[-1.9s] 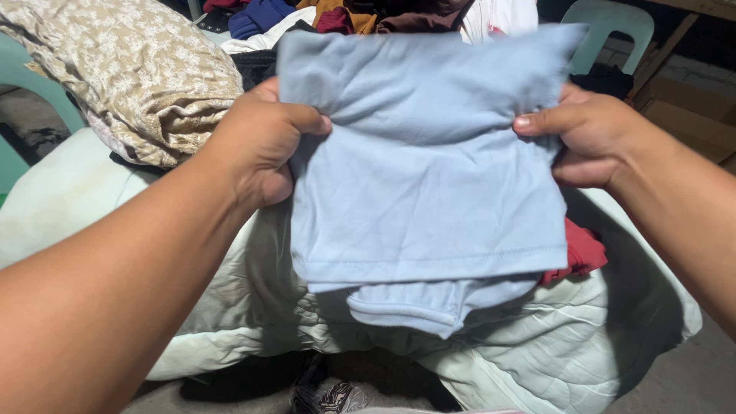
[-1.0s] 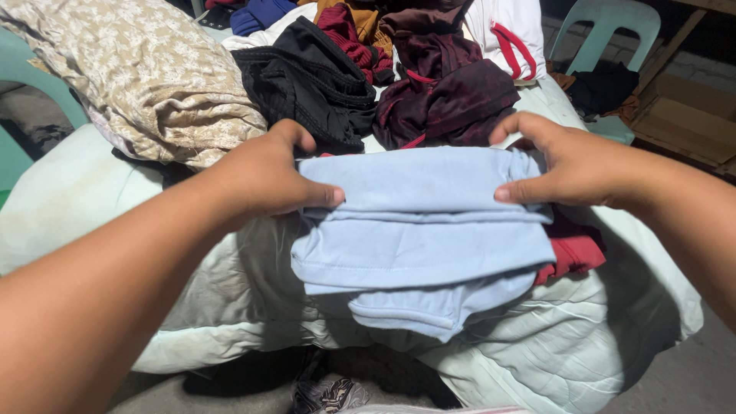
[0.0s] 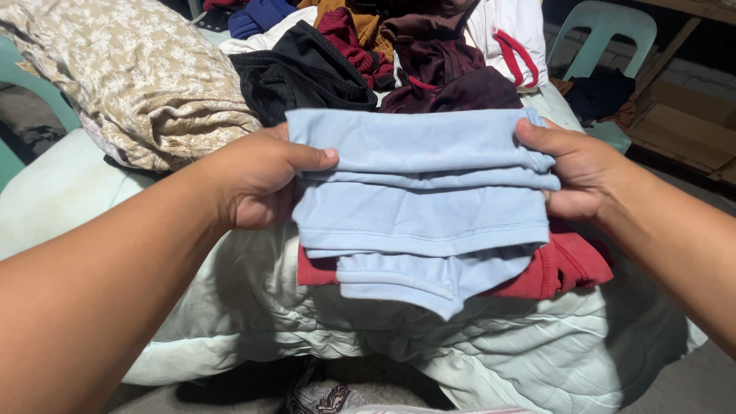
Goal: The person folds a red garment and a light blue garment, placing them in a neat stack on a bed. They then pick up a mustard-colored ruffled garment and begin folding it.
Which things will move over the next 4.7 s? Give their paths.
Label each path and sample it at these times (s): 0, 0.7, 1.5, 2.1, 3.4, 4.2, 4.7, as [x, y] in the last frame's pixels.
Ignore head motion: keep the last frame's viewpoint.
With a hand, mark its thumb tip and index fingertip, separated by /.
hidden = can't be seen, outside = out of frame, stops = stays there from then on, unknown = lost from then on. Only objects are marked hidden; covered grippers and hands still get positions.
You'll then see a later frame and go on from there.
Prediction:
light blue garment: [421, 201] [417, 190] [436, 159] [436, 191] [443, 198] [440, 199] [443, 189]
left hand: [340, 151]/[349, 137] [329, 167]/[329, 132] [327, 147]/[329, 115] [301, 232]/[341, 181] [351, 174]/[323, 161] [353, 145]/[339, 167] [386, 133]/[373, 114]
right hand: [521, 127]/[486, 136] [511, 171]/[483, 132] [532, 119]/[523, 108] [561, 208]/[515, 169] [519, 161]/[527, 159] [519, 172]/[529, 163] [552, 144]/[547, 144]

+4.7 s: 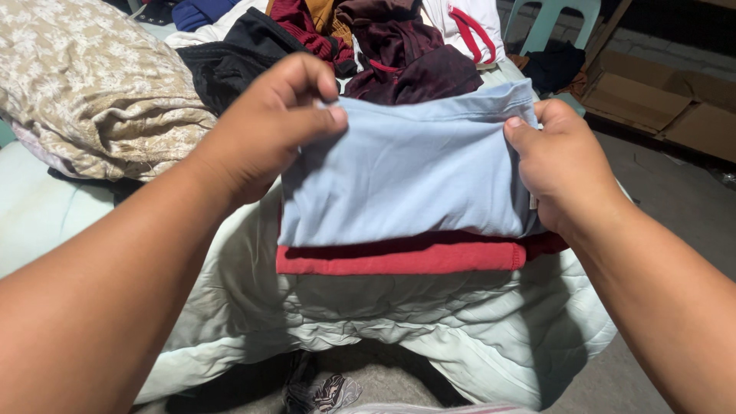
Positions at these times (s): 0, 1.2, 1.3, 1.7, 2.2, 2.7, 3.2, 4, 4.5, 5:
light blue garment: [408, 173] [433, 178] [429, 181] [414, 191] [420, 193] [417, 192] [422, 184] [409, 194] [408, 194] [411, 188]
left hand: [343, 118]/[328, 100] [430, 204]/[420, 142] [420, 214]/[412, 149] [419, 219]/[402, 148] [418, 223]/[406, 152] [408, 218]/[400, 153] [406, 198]/[403, 130] [378, 201]/[379, 147] [374, 204]/[366, 145] [345, 177]/[272, 162]
right hand: [511, 118]/[507, 119] [470, 120]/[489, 105] [461, 109]/[468, 82] [428, 174]/[435, 134] [452, 164]/[451, 139] [454, 161]/[454, 136] [447, 162]/[451, 123] [435, 167]/[447, 131] [448, 163]/[462, 134] [457, 165]/[496, 176]

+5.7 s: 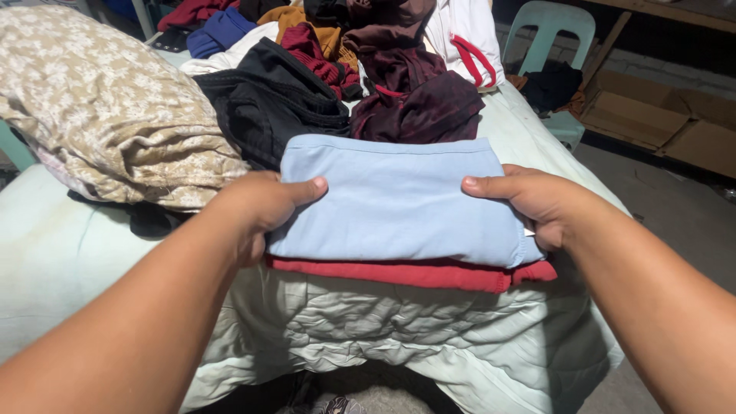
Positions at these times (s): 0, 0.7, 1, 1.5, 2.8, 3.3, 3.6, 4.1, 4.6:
light blue garment: [397, 201] [404, 174] [401, 195] [409, 199] [399, 202] [410, 197] [417, 194] [418, 196] [402, 193]
folded red garment: [405, 274] [408, 254] [411, 263] [430, 274] stops
black garment: [274, 98] [274, 98] [274, 98] [274, 98] [290, 78] [475, 46] stops
left hand: [332, 181]/[327, 193] [318, 175]/[291, 149] [330, 206]/[289, 179] [349, 199]/[322, 143] [340, 247]/[329, 170] [342, 195]/[323, 165] [354, 195]/[334, 147] [364, 216]/[346, 149] [362, 214]/[336, 153]
right hand: [463, 181]/[451, 182] [483, 160]/[464, 162] [465, 178]/[498, 146] [430, 145]/[422, 141] [355, 38]/[342, 37] [536, 39]/[523, 37] [488, 87]/[517, 78] [439, 72]/[453, 50] [267, 143]/[224, 73]

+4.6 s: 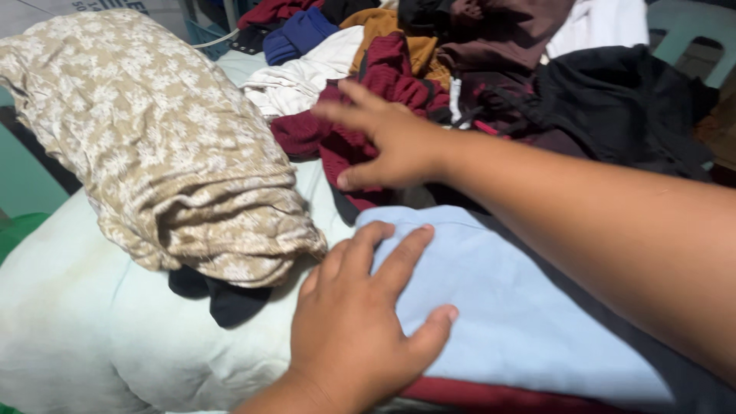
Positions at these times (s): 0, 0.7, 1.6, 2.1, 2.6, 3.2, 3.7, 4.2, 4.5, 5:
light blue garment: [506, 305] [471, 260] [478, 295] [525, 307] [524, 307] [533, 315] [529, 313] [505, 319] [510, 312] [489, 304]
maroon ribbed garment: [362, 98] [362, 129] [371, 154] [628, 120] [674, 186] [731, 242] stops
white garment with eyelet trim: [301, 76] [301, 76] [307, 73] [424, 43] [634, 84] [639, 96] stops
left hand: [446, 316]/[423, 230] [458, 331]/[430, 231] [447, 313]/[423, 233] [446, 322]/[423, 236] [449, 324]/[429, 237] [455, 321]/[429, 230] [486, 337]/[452, 233] [509, 347]/[494, 262] [466, 335]/[449, 245] [420, 306]/[355, 242]
right hand: [338, 192]/[302, 105] [311, 150]/[301, 136] [347, 128]/[331, 116] [554, 34]/[552, 27] [686, 110]/[667, 103] [624, 228]/[690, 159] [636, 214]/[689, 136] [530, 332]/[521, 258] [564, 315]/[589, 242] [581, 333]/[650, 281]

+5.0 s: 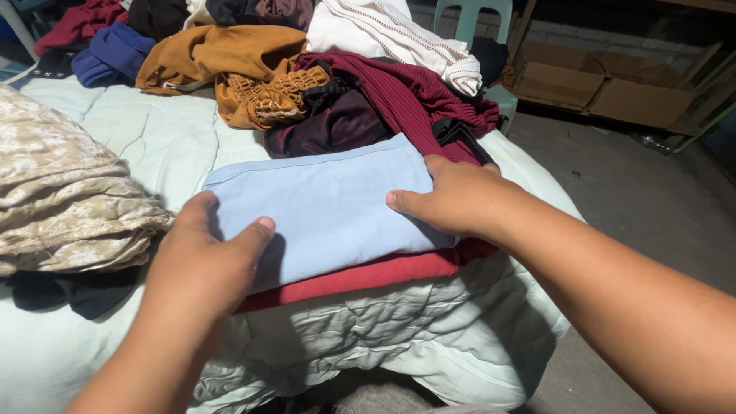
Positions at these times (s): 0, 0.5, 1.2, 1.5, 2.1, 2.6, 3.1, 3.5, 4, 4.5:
light blue garment: [325, 210] [325, 212] [333, 212] [334, 209] [320, 165] [259, 124] [114, 71] [131, 113] [126, 113] [145, 111]
folded red garment: [357, 277] [352, 276] [350, 278] [350, 285] [329, 260] [228, 210] [113, 157] [186, 200] [180, 191] [181, 195]
left hand: [266, 226]/[203, 201] [278, 235]/[226, 219] [253, 223]/[258, 232] [234, 216]/[244, 212] [190, 150]/[189, 165] [133, 71]/[60, 35] unknown
right hand: [390, 205]/[434, 159] [388, 202]/[430, 175] [423, 190]/[408, 196] [437, 190]/[412, 196] [450, 162]/[389, 165] [360, 139]/[312, 132] [229, 95]/[215, 97] [186, 117]/[185, 131] [181, 125]/[183, 148] [165, 134]/[170, 94]

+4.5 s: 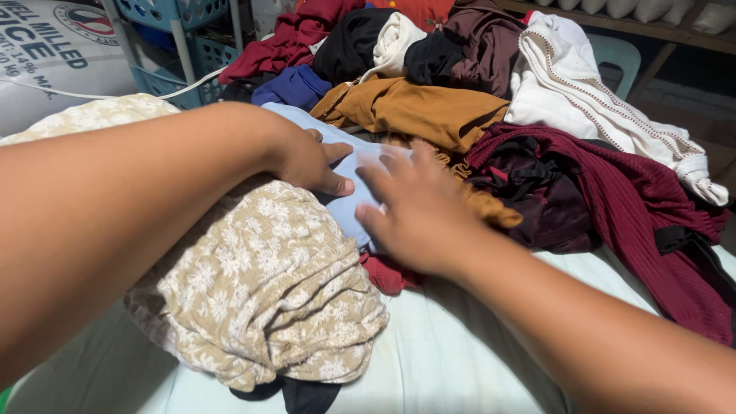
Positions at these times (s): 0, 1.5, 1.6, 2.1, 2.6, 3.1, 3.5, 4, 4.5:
light blue garment: [345, 178] outside stops
mustard ruffled garment: [420, 121] [623, 259] [623, 272] [556, 279] [703, 337] [690, 390] [658, 380] [730, 348] outside
left hand: [349, 192]/[347, 146] [695, 221]/[637, 204] outside/[686, 215] [612, 205]/[575, 153] outside [697, 364]/outside [634, 372]/[658, 333] outside/[707, 356] [704, 389]/outside
right hand: [365, 207]/[371, 164] outside outside [734, 279]/[716, 254] outside outside/[722, 376] outside/[687, 334] outside outside

